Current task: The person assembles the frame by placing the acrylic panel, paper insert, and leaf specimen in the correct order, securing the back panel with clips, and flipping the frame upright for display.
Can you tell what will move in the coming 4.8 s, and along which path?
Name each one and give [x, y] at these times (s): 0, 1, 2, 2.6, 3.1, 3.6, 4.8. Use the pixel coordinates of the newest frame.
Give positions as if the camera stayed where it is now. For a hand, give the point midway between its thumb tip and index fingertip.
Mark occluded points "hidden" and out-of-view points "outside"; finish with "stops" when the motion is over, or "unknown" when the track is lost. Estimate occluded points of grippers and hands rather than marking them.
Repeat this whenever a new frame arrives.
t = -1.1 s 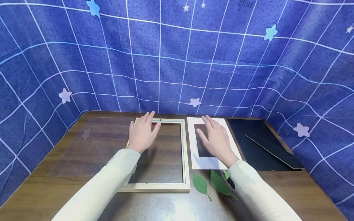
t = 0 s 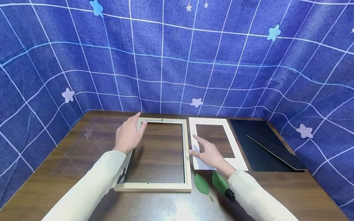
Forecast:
left hand: [138, 116] [128, 119] [112, 123] [90, 132] [78, 144] unknown
right hand: [188, 142] [181, 150] stops

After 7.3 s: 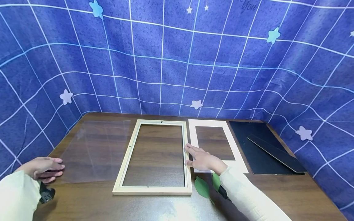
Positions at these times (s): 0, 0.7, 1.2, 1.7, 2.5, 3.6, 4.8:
clear acrylic panel: hidden hidden [95, 144] [94, 137] [99, 128] [135, 134] [157, 150]

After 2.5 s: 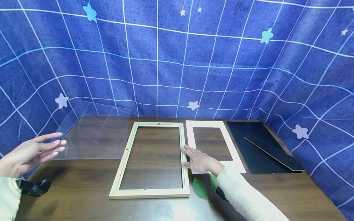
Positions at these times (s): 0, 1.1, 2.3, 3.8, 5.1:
clear acrylic panel: [94, 131] [130, 136] [152, 151] [154, 154] [155, 156]
left hand: [57, 139] [95, 141] [120, 154] [126, 162] [126, 166]

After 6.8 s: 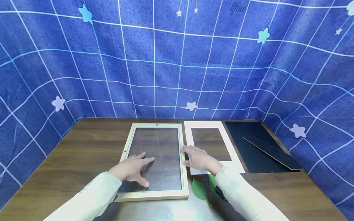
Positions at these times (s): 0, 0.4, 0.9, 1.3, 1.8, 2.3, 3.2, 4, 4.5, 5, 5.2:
left hand: [147, 172] [148, 172] [139, 156] [126, 153] [121, 159] [119, 159] [122, 152] stops
right hand: [178, 155] [178, 156] [178, 156] [178, 156] [178, 156] [178, 156] [178, 156] [179, 155] [188, 152] [195, 149] [200, 147]

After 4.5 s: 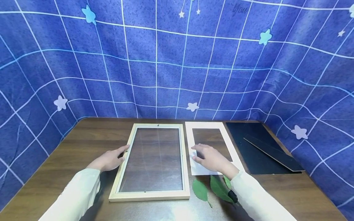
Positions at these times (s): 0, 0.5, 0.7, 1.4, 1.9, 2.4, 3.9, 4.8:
right hand: [189, 152] [197, 149] [201, 147] [221, 147] [230, 150] [231, 153] [232, 157] [234, 153]

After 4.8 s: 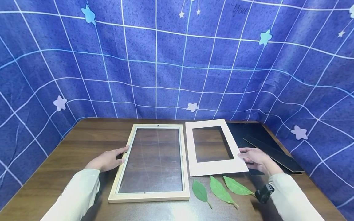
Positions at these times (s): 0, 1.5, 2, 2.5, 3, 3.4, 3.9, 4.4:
white paper mat insert: [213, 147] [200, 135] [185, 139] [172, 146] [162, 148] [157, 151] [158, 155] [159, 156]
right hand: [234, 154] [222, 143] [208, 144] [195, 149] [184, 152] [180, 154] [180, 158] [182, 161]

